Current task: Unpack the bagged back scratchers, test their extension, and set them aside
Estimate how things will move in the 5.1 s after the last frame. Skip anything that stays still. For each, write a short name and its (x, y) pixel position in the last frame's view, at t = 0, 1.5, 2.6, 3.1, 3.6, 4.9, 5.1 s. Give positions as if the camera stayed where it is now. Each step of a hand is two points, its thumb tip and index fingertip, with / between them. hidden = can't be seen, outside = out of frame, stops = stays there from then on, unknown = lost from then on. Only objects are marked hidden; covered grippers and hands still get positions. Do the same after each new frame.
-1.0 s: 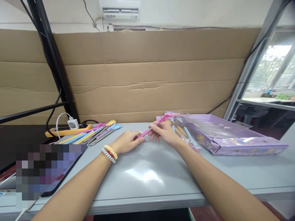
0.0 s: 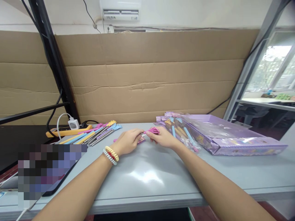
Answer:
pink telescopic back scratcher: (143, 133) (145, 131) (148, 131) (153, 122) (155, 127) (160, 119) (159, 119)
left hand: (141, 135)/(145, 135) (146, 134)/(146, 136) (147, 134)/(145, 140) (134, 128)/(131, 134) (136, 132)/(132, 138) (121, 121)/(116, 130) (120, 120)/(117, 129)
right hand: (146, 133)/(152, 140) (149, 126)/(155, 137) (154, 126)/(161, 135) (174, 114)/(178, 122) (157, 121)/(160, 134) (205, 102)/(201, 117) (207, 103)/(202, 117)

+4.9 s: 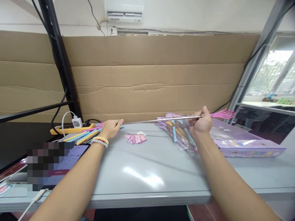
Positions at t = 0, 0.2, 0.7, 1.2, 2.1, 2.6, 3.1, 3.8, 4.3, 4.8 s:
pink telescopic back scratcher: (161, 120) (161, 120) (157, 121) (163, 124) (164, 123) (162, 123) (161, 123) (153, 121) (145, 129) (141, 130)
pink handle sleeve: hidden hidden hidden hidden hidden (85, 123) (84, 123) (96, 126) (111, 134) (117, 137)
left hand: (123, 120)/(118, 129) (122, 119)/(119, 128) (115, 120)/(114, 128) (115, 121)/(113, 128) (108, 119)/(107, 126) (103, 118)/(104, 124) (104, 118)/(104, 124) (118, 117)/(116, 126) (141, 125)/(133, 137) (144, 128)/(138, 135)
right hand: (205, 104)/(201, 119) (208, 105)/(203, 119) (208, 105)/(202, 119) (229, 108)/(221, 123) (248, 119)/(236, 119) (250, 122)/(236, 118) (235, 120)/(235, 119) (210, 113)/(202, 110) (169, 121)/(161, 122) (157, 121)/(150, 127)

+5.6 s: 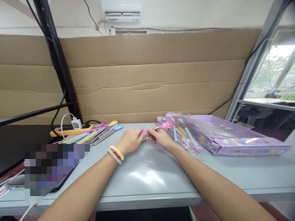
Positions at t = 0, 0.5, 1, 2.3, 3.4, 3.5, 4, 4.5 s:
pink telescopic back scratcher: (152, 130) (152, 125) (162, 121) (173, 114) (170, 117) stops
pink handle sleeve: (143, 133) (145, 130) (153, 128) (155, 129) (153, 131) (153, 131) (154, 132) (155, 130)
left hand: (147, 132)/(142, 139) (147, 130)/(144, 137) (154, 132)/(150, 136) (159, 132)/(157, 134) (160, 132)/(154, 138) (160, 132)/(155, 136) (163, 139)/(158, 137) (161, 136)/(153, 131)
right hand: (148, 127)/(150, 138) (155, 121)/(155, 124) (170, 110)/(172, 116) (161, 111)/(168, 121) (154, 116)/(164, 121) stops

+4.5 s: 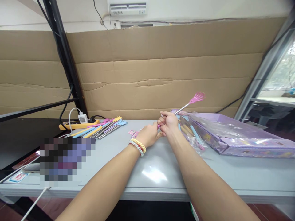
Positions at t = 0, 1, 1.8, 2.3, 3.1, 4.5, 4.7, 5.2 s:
pink telescopic back scratcher: (177, 113) (179, 114) (175, 110) (179, 112) (171, 108) (178, 116) (182, 116) (182, 118)
pink handle sleeve: (159, 126) (165, 125) (157, 124) hidden hidden hidden (166, 128) (164, 129)
left hand: (165, 133)/(157, 128) (168, 130)/(161, 131) (161, 136)/(159, 127) (156, 128)/(154, 126) (155, 138)/(155, 136) (165, 135)/(163, 135) (165, 136)/(162, 136) (165, 136)/(161, 137)
right hand: (161, 113)/(169, 117) (165, 115)/(174, 117) (161, 110)/(166, 115) (160, 103)/(168, 117) (152, 111)/(164, 116) (171, 109)/(181, 114) (175, 108)/(185, 114) (181, 108)/(187, 117)

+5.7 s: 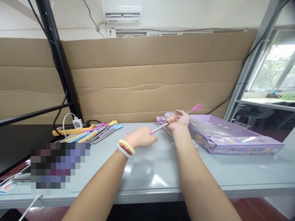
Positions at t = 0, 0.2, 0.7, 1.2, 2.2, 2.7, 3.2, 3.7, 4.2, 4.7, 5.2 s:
pink telescopic back scratcher: (171, 122) (173, 121) (212, 101) (174, 120) (166, 122) (168, 119) (155, 121) (147, 125) (142, 131) (140, 131) (112, 117)
pink handle sleeve: (152, 133) (150, 132) (123, 122) (109, 117) (99, 126) hidden hidden hidden hidden hidden hidden
left hand: (154, 139)/(148, 141) (152, 139)/(146, 140) (126, 122)/(125, 127) (110, 120)/(110, 119) (95, 128)/(96, 128) (141, 129)/(141, 134) (136, 127)/(129, 135) (130, 125)/(123, 136) (141, 131)/(132, 141) (137, 131)/(138, 135) (111, 118)/(112, 118)
right hand: (176, 111)/(180, 119) (178, 110)/(181, 118) (202, 95)/(203, 105) (171, 112)/(167, 121) (161, 114)/(160, 127) (160, 115)/(162, 123) (179, 109)/(174, 114) (167, 116)/(168, 120) (150, 128)/(152, 134) (149, 131)/(150, 132) (151, 131)/(151, 130)

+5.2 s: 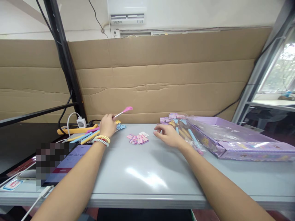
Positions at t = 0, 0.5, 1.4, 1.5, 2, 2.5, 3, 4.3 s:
pink telescopic back scratcher: (115, 117) (104, 127) stops
bagged blue back scratcher: (177, 131) (177, 131) (177, 126) (177, 126) (176, 124) (176, 125) (176, 125) (166, 116)
left hand: (114, 118)/(116, 118) (105, 126)/(101, 126) (119, 127)/(119, 128) (125, 130)/(125, 132) (134, 137)/(131, 138) stops
right hand: (154, 132)/(154, 132) (154, 137)/(154, 139) (161, 129)/(161, 132) (166, 127)/(165, 129) (173, 130)/(174, 127) (176, 134)/(176, 132) (176, 134)/(177, 130) (167, 128)/(168, 127)

